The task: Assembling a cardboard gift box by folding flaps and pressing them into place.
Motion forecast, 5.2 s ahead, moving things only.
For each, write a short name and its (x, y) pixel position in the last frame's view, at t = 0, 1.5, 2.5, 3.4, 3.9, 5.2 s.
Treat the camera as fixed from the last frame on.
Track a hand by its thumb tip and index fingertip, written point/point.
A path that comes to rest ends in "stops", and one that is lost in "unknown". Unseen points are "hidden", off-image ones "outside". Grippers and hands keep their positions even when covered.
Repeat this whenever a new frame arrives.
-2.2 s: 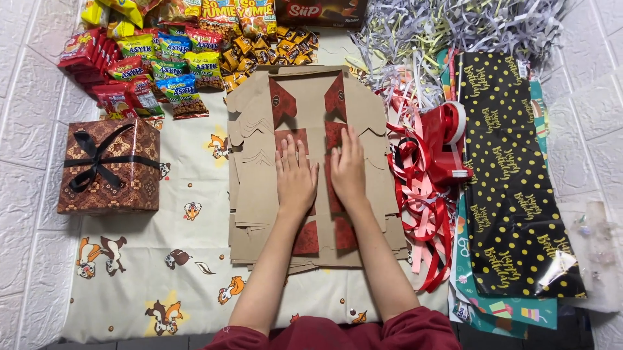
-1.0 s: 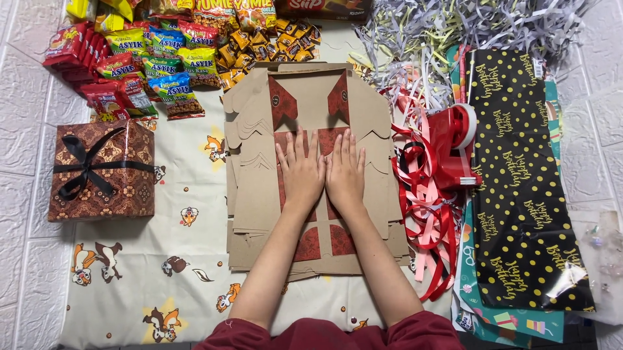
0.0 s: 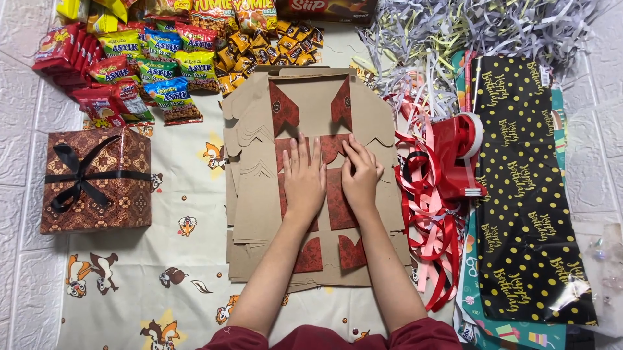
red and brown cardboard gift box: (319, 173) (321, 187) (320, 196) (319, 197) (319, 196) (327, 141)
left hand: (325, 165)/(318, 139) (327, 184)/(319, 156) (326, 195)/(333, 170) (304, 144)/(281, 120) (304, 145)/(281, 121) (270, 144)/(282, 137)
right hand: (346, 161)/(341, 144) (344, 177)/(342, 161) (330, 168)/(338, 141) (339, 174)/(337, 141) (347, 201)/(339, 184) (351, 187)/(341, 170)

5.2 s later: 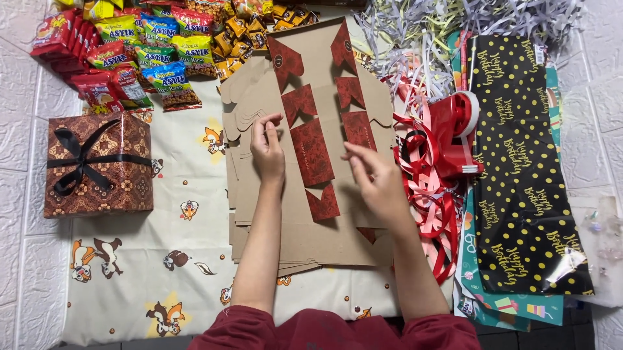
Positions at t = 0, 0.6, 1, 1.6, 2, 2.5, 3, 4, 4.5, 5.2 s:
red and brown cardboard gift box: (326, 122) (320, 123) (320, 117) (321, 113) (322, 115) (324, 114) (330, 111) (341, 122) (341, 122) (324, 130)
left hand: (270, 125)/(281, 118) (283, 148)/(280, 140) (275, 160)/(277, 157) (274, 158)/(277, 152) (289, 164)/(286, 173) (296, 164)/(298, 170) (306, 165)/(306, 171) (326, 180)/(322, 173) (326, 175)/(322, 169) (287, 183)/(285, 170)
right hand: (350, 162)/(340, 146) (303, 196)/(295, 171) (307, 223)/(337, 166) (316, 212)/(317, 196) (320, 192)/(312, 182) (328, 193)/(319, 183) (332, 188)/(328, 181) (335, 190)/(334, 188) (335, 186)/(330, 182) (398, 177)/(396, 169)

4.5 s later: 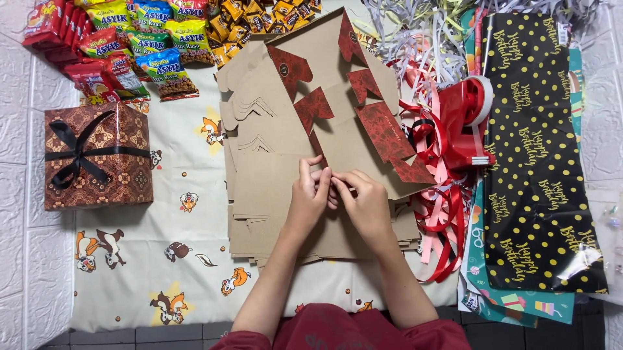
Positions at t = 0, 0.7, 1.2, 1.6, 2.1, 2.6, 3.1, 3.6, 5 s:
red and brown cardboard gift box: (343, 112) (325, 121) (319, 135) (322, 130) (326, 156) (305, 191) (301, 191) stops
left hand: (326, 168)/(323, 162) (286, 177)/(284, 163) (280, 173)/(271, 158) (326, 167)/(349, 147) (369, 154)/(369, 151) (362, 141)/(360, 144) (367, 150)/(363, 153) (367, 153)/(363, 156) (356, 151)/(366, 139)
right hand: (336, 180)/(331, 175) (401, 174)/(398, 165) (357, 213)/(362, 174) (389, 210)/(377, 189) (426, 196)/(417, 184) (411, 174)/(413, 171) (402, 171)/(399, 166) (396, 166)/(390, 163) (382, 156)/(371, 163)

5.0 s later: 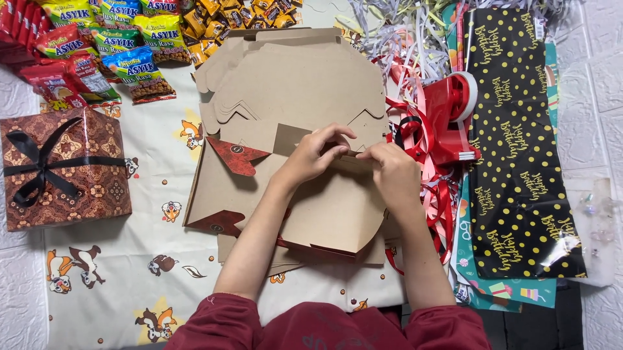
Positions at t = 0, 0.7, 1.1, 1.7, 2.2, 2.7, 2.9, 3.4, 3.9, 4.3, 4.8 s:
red and brown cardboard gift box: (287, 192) (284, 194) (307, 154) (318, 120) (319, 107) (319, 106) (319, 105) (321, 104) (327, 127) (322, 153) (320, 151)
left hand: (347, 149)/(356, 137) (358, 159)/(357, 156) (320, 194)/(340, 169) (312, 215)/(300, 156) (313, 183)/(287, 170) (318, 196)/(289, 165) (316, 194)/(289, 164) (317, 191)/(286, 167) (276, 165)/(262, 134) (257, 149)/(248, 129) (269, 156)/(260, 137)
right hand: (373, 153)/(362, 161) (369, 170)/(362, 144) (404, 177)/(395, 160) (369, 182)/(361, 165) (352, 173)/(370, 176) (354, 177)/(381, 142) (354, 178)/(385, 137) (355, 178)/(367, 155) (354, 225)/(360, 206) (381, 192)/(370, 178) (322, 122)/(314, 118)

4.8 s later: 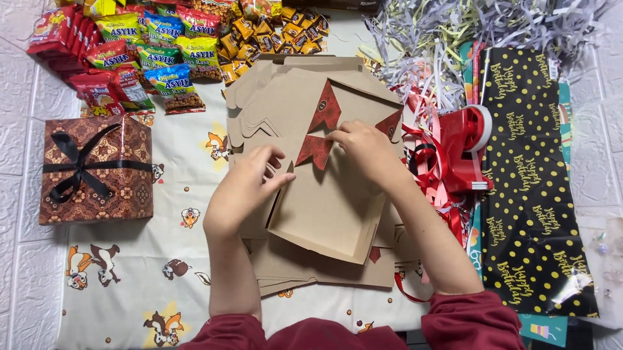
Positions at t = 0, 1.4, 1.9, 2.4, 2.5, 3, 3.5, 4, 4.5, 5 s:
red and brown cardboard gift box: (338, 173) (344, 180) (346, 179) (347, 181) (347, 180) (347, 182) (344, 182) (348, 182) (348, 185) (349, 188)
left hand: (291, 176)/(282, 157) (276, 183)/(270, 195) (279, 184)/(273, 195) (283, 184)/(280, 191) stops
right hand: (341, 146)/(334, 141) (294, 165)/(300, 173) (287, 172)/(295, 181) (289, 174)/(299, 182) (291, 171)/(299, 180) (290, 174)/(294, 184) (301, 166)/(301, 169) (296, 173)/(302, 186) (291, 190)/(297, 200) (296, 213)/(283, 205)

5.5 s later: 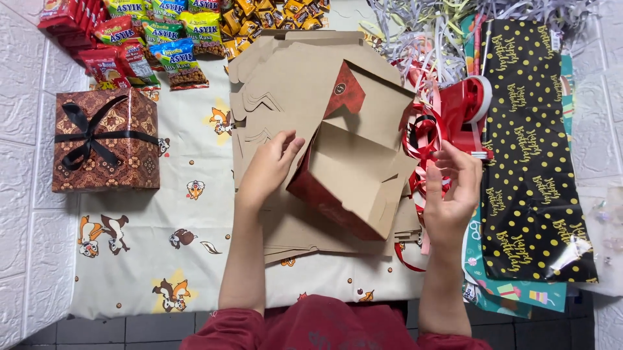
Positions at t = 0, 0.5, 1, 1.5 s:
red and brown cardboard gift box: (354, 153) (361, 151) (326, 148) (299, 152)
left hand: (299, 138)/(295, 133) (313, 186)/(310, 151) (305, 241)/(310, 242) (320, 124)/(327, 99)
right hand: (432, 164)/(445, 141) (396, 194)/(419, 170) (389, 148)/(381, 132) (361, 139)/(354, 122)

